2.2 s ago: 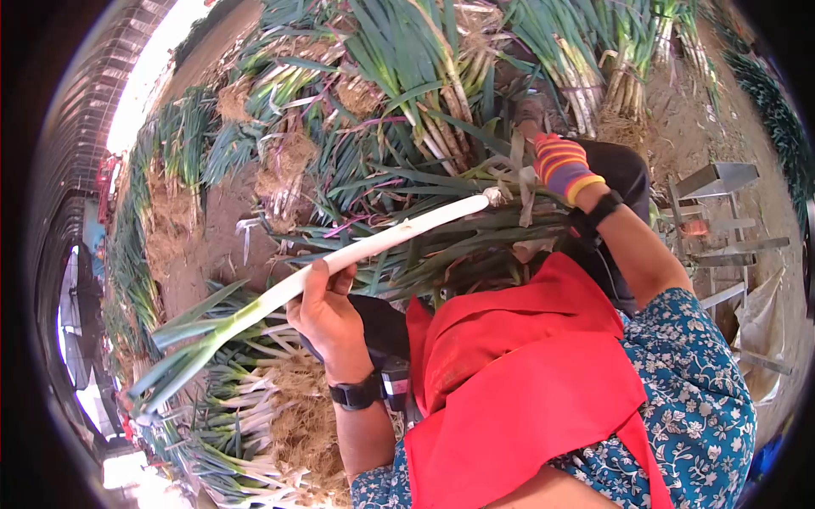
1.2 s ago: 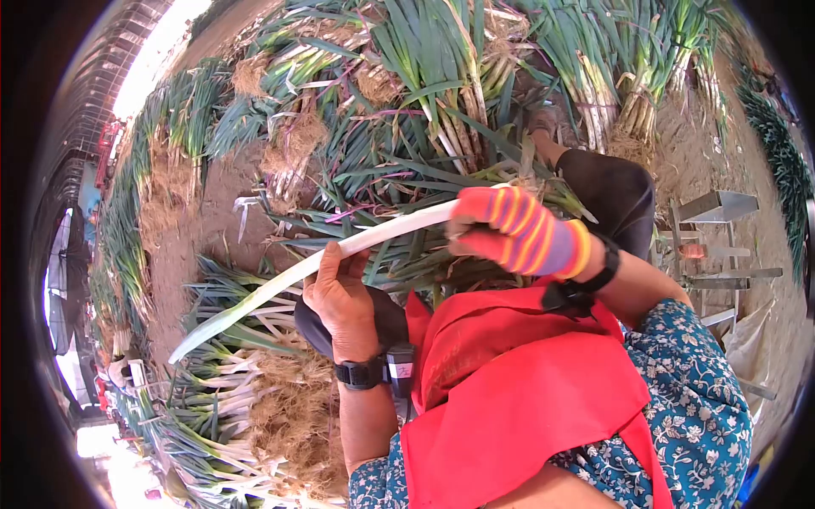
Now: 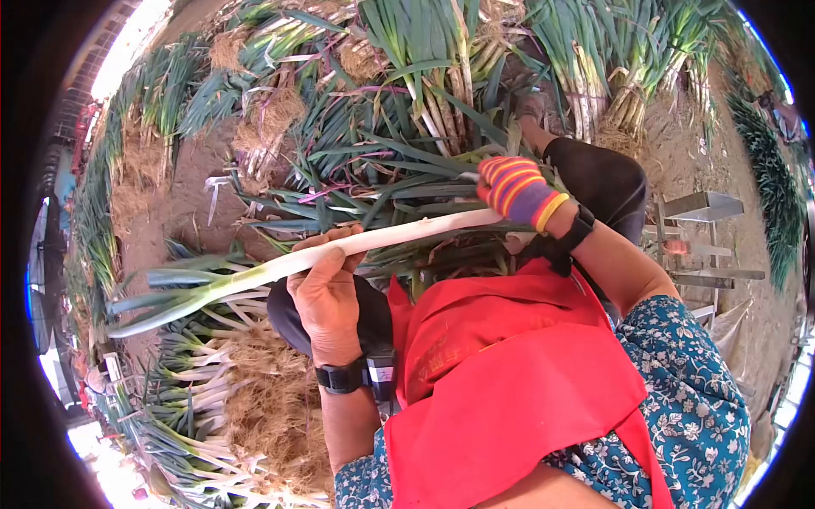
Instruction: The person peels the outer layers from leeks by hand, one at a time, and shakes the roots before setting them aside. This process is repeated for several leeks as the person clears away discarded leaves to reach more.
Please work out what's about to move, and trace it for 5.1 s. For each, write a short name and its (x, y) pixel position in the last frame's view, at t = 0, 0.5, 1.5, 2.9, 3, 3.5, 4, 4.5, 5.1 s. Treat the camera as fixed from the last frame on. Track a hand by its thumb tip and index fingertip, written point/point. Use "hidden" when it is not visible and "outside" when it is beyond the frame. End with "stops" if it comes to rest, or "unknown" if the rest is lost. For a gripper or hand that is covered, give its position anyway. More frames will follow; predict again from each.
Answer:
slender peeled leek: (312, 257) (290, 219) (246, 155) hidden hidden hidden hidden hidden hidden
leek with fanned green leaves: hidden hidden hidden (275, 125) (269, 127) (288, 134) (293, 152) (293, 158) (290, 174)
left hand: (336, 252)/(325, 237) (322, 239)/(309, 222) (260, 171)/(263, 171) (249, 118)/(272, 105) (246, 123)/(257, 111) (270, 118)/(276, 118) (279, 131)/(281, 139) (278, 135)/(274, 144) (271, 151)/(270, 158)
right hand: (484, 191)/(490, 186) (416, 233)/(414, 219) (436, 144)/(445, 145) (402, 223)/(399, 217) (396, 222)/(395, 214) (424, 181)/(433, 158) (400, 184)/(407, 170) (385, 194)/(391, 175) (399, 181)/(404, 166)

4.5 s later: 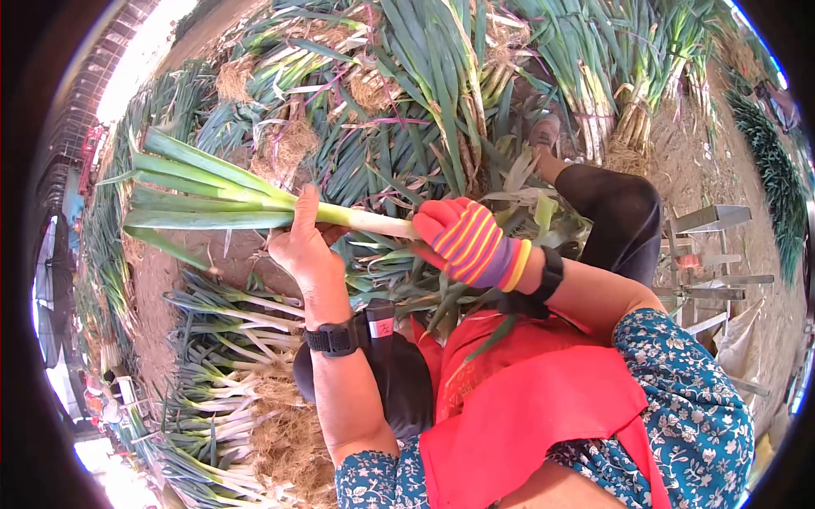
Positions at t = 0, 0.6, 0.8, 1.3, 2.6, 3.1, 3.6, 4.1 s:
leek with fanned green leaves: (325, 213) (322, 227) (324, 226) (284, 260) (315, 242) (336, 238) (338, 245) (316, 252)
left hand: (307, 189)/(302, 194) (302, 206)/(299, 210) (302, 204)/(301, 207) (245, 258)/(252, 249) (295, 230)/(305, 223) (325, 218)/(336, 219) (328, 226)/(346, 224) (295, 241)/(305, 238)
right hand: (420, 246)/(426, 228) (431, 231)/(435, 215) (415, 239)/(428, 231) (547, 210)/(552, 202) (445, 245)/(443, 244) (399, 258)/(396, 233) (398, 254)/(403, 244) (500, 207)/(508, 203)

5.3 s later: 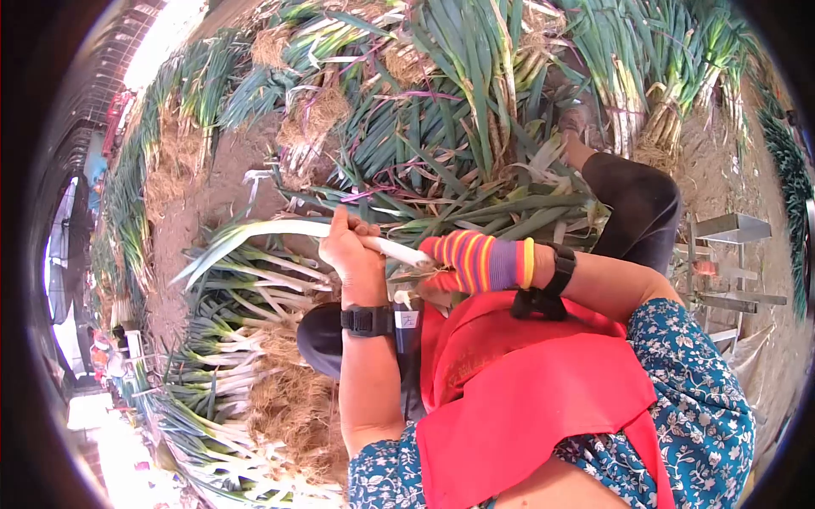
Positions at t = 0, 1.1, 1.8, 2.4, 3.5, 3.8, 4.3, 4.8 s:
thick leek with broad leaves and bushy roots: hidden hidden (485, 104) (416, 144) (321, 177) (339, 158) (378, 95) (443, 78)
left hand: (341, 207)/(347, 221) (318, 151)/(321, 152) (434, 100)/(435, 105) (370, 103)/(378, 94) (294, 168)/(304, 152) (316, 157)/(318, 137) (422, 139)/(410, 130) (427, 113)/(428, 106)
right hand: (428, 285)/(431, 262) (483, 150)/(494, 149) (499, 159)/(515, 151) (449, 178)/(446, 132) (512, 229)/(493, 182) (472, 274)/(462, 258) (489, 203)/(496, 184) (577, 210)/(560, 204)

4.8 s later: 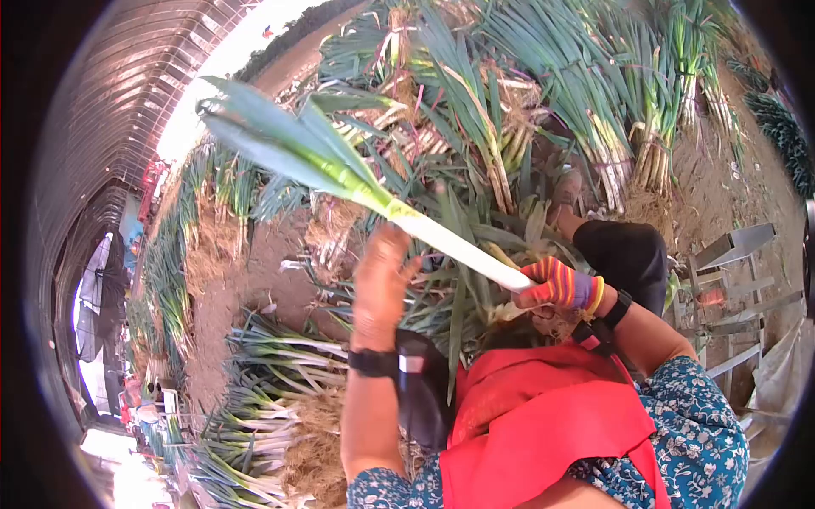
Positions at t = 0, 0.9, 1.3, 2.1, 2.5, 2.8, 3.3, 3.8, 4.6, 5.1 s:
thick leek with broad leaves and bushy roots: (401, 214) (397, 297) (380, 294) (329, 336) (337, 353) (354, 349) (360, 356) (354, 368) (328, 334) (388, 321)
left hand: (393, 244)/(400, 232) (394, 285)/(397, 286) (356, 288)/(371, 279) (240, 321)/(255, 313) (258, 337)/(272, 332) (286, 336)/(301, 333) (283, 343)/(296, 338) (304, 367)/(287, 365) (353, 330)/(354, 321) (391, 309)/(394, 308)
right hand: (518, 300)/(511, 294) (453, 291)/(446, 285) (422, 294)/(421, 290) (480, 317)/(467, 286) (418, 355)/(421, 360) (459, 335)/(472, 349) (488, 338)/(481, 339) (575, 331)/(580, 325) (460, 339)/(444, 324) (464, 365)/(474, 355)

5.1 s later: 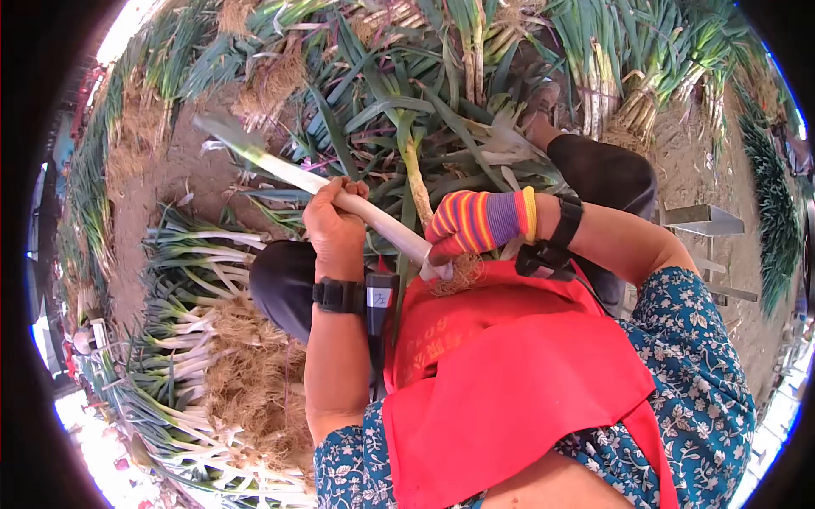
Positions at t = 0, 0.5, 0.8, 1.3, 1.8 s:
thick leek with broad leaves and bushy roots: (331, 193) (333, 183) (323, 172) (228, 186) (155, 251)
unpeeled leek with yellowish stalk: (413, 168) (413, 168) (413, 168) (413, 168) (396, 191)
left hand: (335, 180)/(338, 178) (337, 166)/(338, 168) (340, 164)/(347, 165) (284, 187)/(276, 182) (164, 262)/(163, 247)
right hand: (436, 263)/(447, 251) (498, 254)/(496, 242) (452, 260)/(429, 231) (441, 220)/(445, 205) (388, 220)/(388, 222)

